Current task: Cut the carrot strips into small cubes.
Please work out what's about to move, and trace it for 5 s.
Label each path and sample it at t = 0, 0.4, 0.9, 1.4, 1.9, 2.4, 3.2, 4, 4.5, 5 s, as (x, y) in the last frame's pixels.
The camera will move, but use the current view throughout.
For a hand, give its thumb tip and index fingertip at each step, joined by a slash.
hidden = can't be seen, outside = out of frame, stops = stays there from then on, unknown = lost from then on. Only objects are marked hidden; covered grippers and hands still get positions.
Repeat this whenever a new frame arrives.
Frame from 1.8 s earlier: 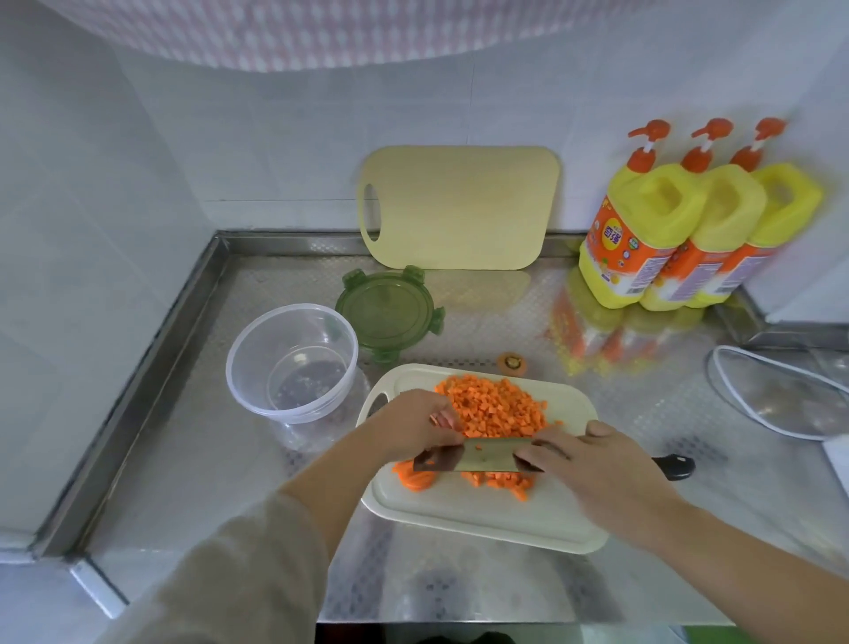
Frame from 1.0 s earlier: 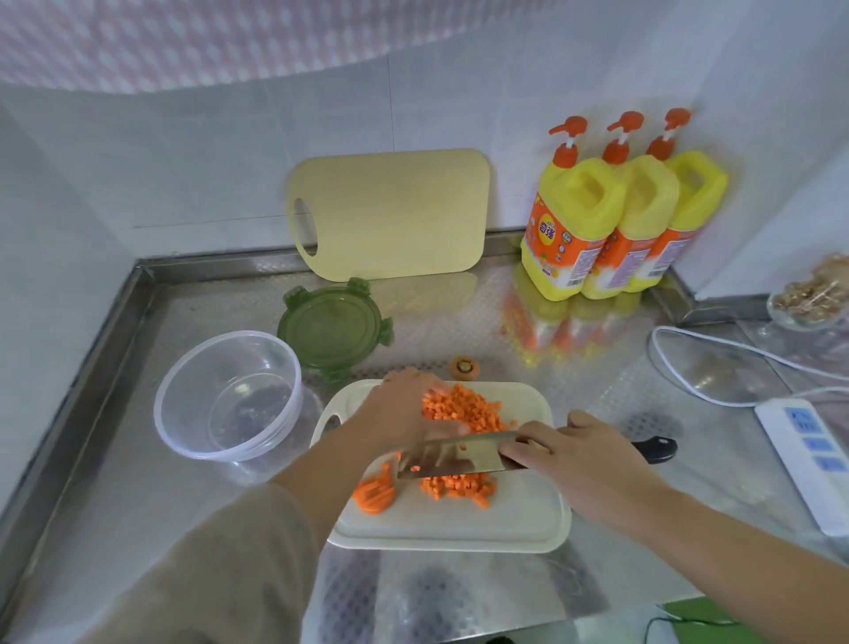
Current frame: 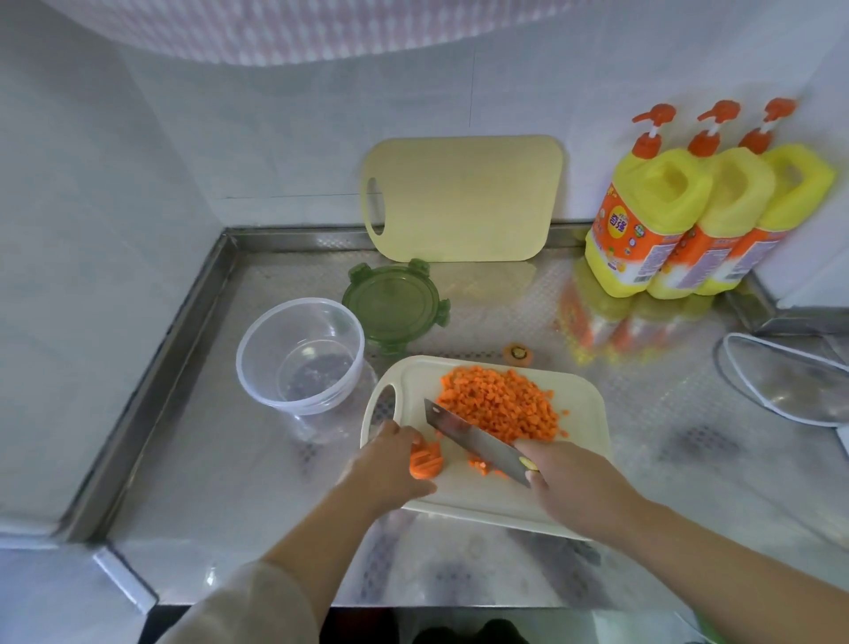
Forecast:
cleaver with black handle: (497, 453) (495, 459) (466, 467) (465, 467) (456, 465) (451, 464) (457, 468) (451, 465) (456, 470) (444, 470)
left hand: (434, 483)/(422, 436) (424, 455)/(415, 444) (432, 460)/(415, 434) (435, 461)/(422, 439) (438, 451)/(424, 449) (434, 449)/(425, 452) (432, 452)/(423, 456) (420, 454)/(419, 463) (429, 456)/(426, 458) (421, 461)/(428, 462)
right hand: (522, 461)/(523, 466) (518, 471)/(517, 477) (486, 512)/(479, 488) (481, 496)/(471, 469) (480, 501)/(467, 472) (482, 513)/(469, 479) (480, 503)/(470, 469) (480, 504)/(467, 481) (486, 498)/(474, 476) (477, 512)/(464, 473)

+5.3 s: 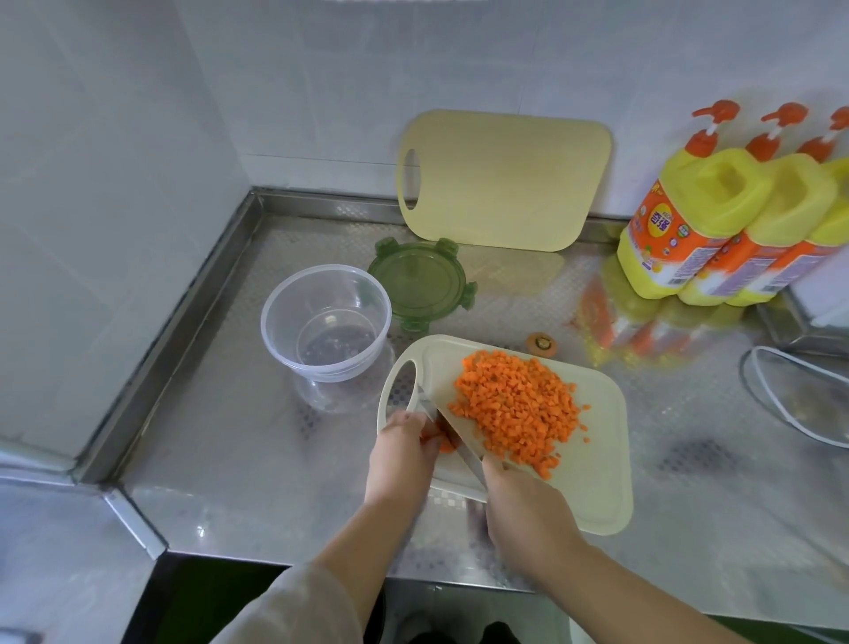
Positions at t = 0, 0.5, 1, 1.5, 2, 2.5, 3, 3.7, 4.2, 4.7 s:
cleaver with black handle: (467, 451) (476, 445) (467, 455) (466, 452) (467, 456) (459, 455) (466, 459) (543, 429) (571, 433) (567, 423)
left hand: (434, 437)/(441, 440) (441, 433)/(445, 432) (437, 436)/(445, 439) (430, 437)/(438, 443) (428, 434)/(432, 430) (431, 434)/(432, 430) (428, 435)/(434, 431) (450, 424)/(468, 375) (477, 496)/(522, 402) (453, 373)/(461, 378)
right hand: (493, 486)/(481, 465) (504, 471)/(492, 454) (489, 493)/(480, 463) (489, 490)/(478, 479) (494, 485)/(481, 452) (479, 498)/(471, 462) (487, 492)/(478, 479) (568, 446)/(558, 444) (590, 446)/(584, 443) (641, 491)/(606, 450)

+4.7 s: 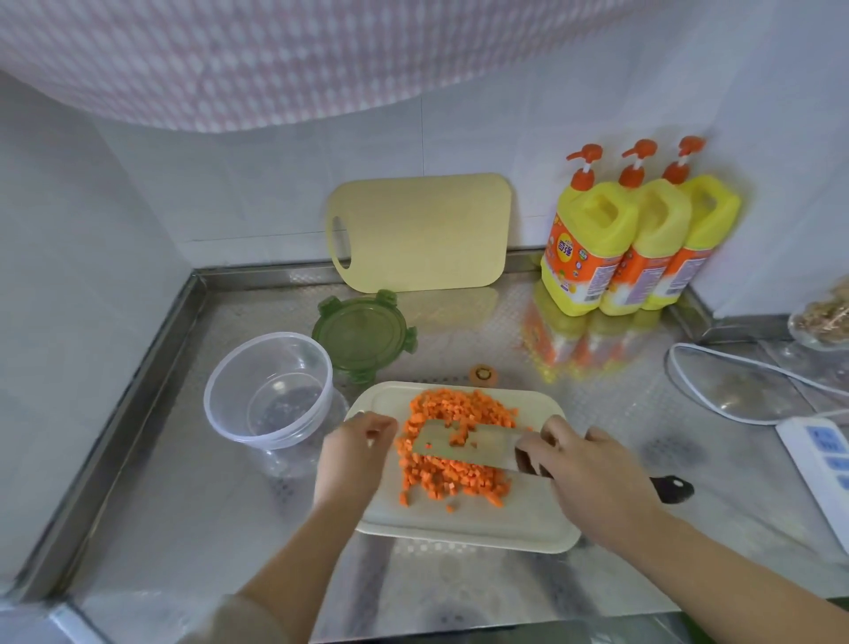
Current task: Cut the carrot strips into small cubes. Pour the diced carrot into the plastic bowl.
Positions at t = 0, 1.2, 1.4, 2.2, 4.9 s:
cleaver with black handle: (497, 449) (552, 440) (603, 435) (584, 401) (584, 401)
cream cutting board with rim: (459, 465) (459, 465) (459, 465) (459, 463) (247, 325)
pile of diced carrot: (456, 442) (460, 442) (460, 442) (460, 442) (235, 297)
left hand: (392, 420)/(399, 423) (417, 420)/(423, 420) (398, 446)/(412, 436) (346, 455)/(348, 437) (162, 356)/(172, 343)
right hand: (576, 502)/(538, 468) (619, 497)/(599, 457) (621, 475)/(620, 433) (567, 462)/(561, 464) (342, 340)/(334, 342)

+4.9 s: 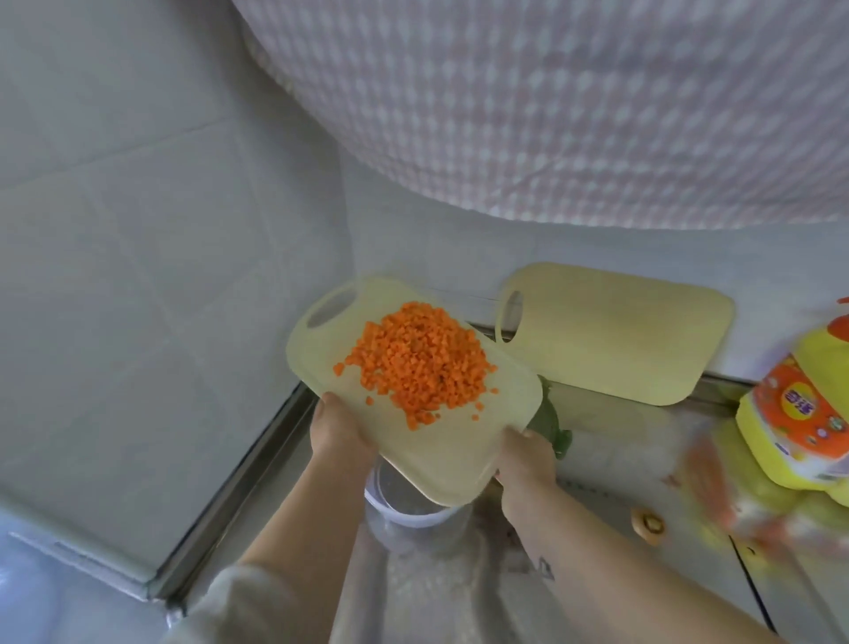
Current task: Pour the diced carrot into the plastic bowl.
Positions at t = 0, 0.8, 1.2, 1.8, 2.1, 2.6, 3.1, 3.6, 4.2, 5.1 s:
cream cutting board with rim: (417, 385) (397, 374) stops
pile of diced carrot: (421, 359) (406, 357) (400, 352) (397, 354) (393, 353) (396, 355) (391, 349) (397, 337) (395, 346) (389, 362)
left hand: (340, 396)/(354, 388) (319, 389)/(333, 374) (317, 383)/(329, 368) (309, 382)/(322, 368) (309, 382)/(322, 367) (311, 386)/(322, 368) (313, 385)/(324, 370) (316, 382)/(322, 365) (313, 383)/(323, 370) (315, 386)/(328, 372)
right hand: (508, 433)/(497, 432) (456, 402)/(446, 389) (443, 389)/(428, 377) (422, 420)/(405, 386) (444, 367)/(422, 349) (449, 390)/(435, 369) (428, 382)/(410, 368) (342, 382)/(333, 374) (404, 450)/(389, 451) (407, 442)/(402, 410)

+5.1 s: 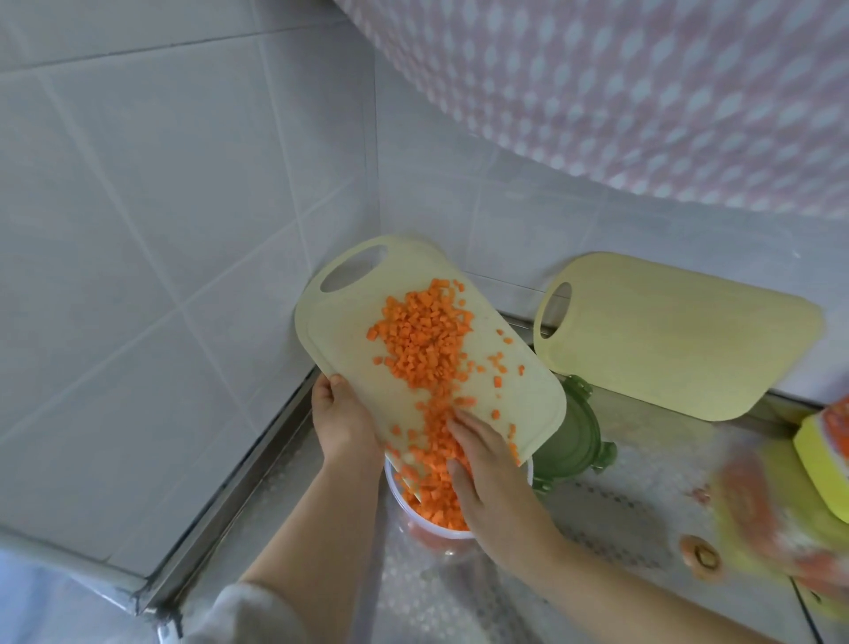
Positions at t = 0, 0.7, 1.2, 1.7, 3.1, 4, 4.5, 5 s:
cream cutting board with rim: (430, 367) (429, 366) (431, 365) (434, 366) (430, 358) (429, 356) (427, 349) (424, 344)
pile of diced carrot: (427, 359) (432, 429) (434, 448) (452, 463) (457, 475) (453, 496) (458, 482) (459, 482)
right hand: (445, 454)/(437, 413) (432, 400)/(425, 372) (455, 481)/(440, 456) (462, 364)/(459, 334) (370, 332)/(358, 306) (421, 445)/(432, 442) (424, 292)/(419, 285) (426, 370)/(416, 361)

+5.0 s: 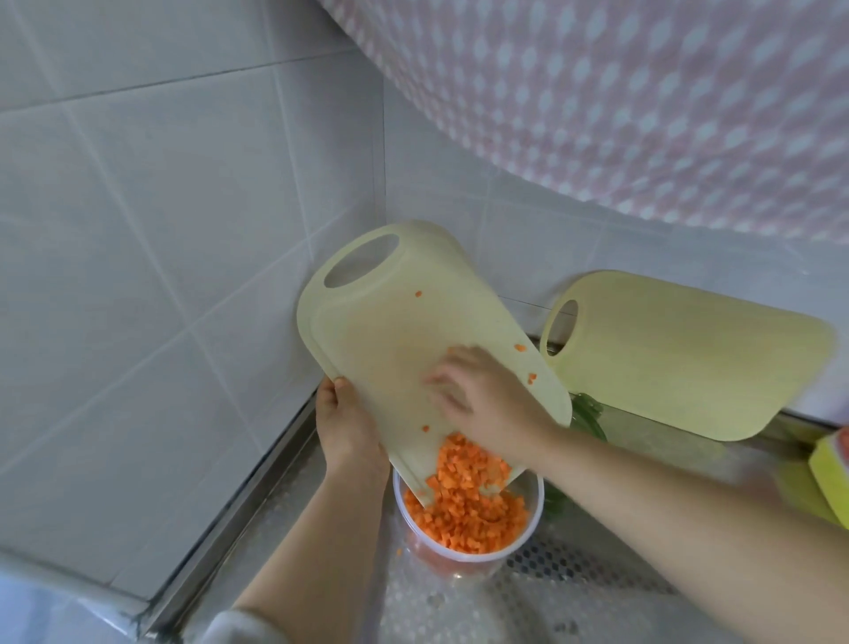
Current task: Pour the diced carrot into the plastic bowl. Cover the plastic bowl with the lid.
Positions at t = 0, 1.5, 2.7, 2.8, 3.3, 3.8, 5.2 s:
cream cutting board with rim: (431, 363) (414, 333) (415, 329) (412, 327) (419, 317) (580, 430) outside
left hand: (343, 381)/(355, 365) (316, 356)/(339, 342) (320, 369)/(341, 355) (321, 369)/(342, 355) (324, 377)/(341, 360) (492, 515)/(513, 514) outside
right hand: (433, 389)/(423, 379) (488, 433)/(469, 428) (503, 472)/(486, 499) (513, 451)/(512, 487) (511, 469)/(530, 459) (699, 617)/outside outside

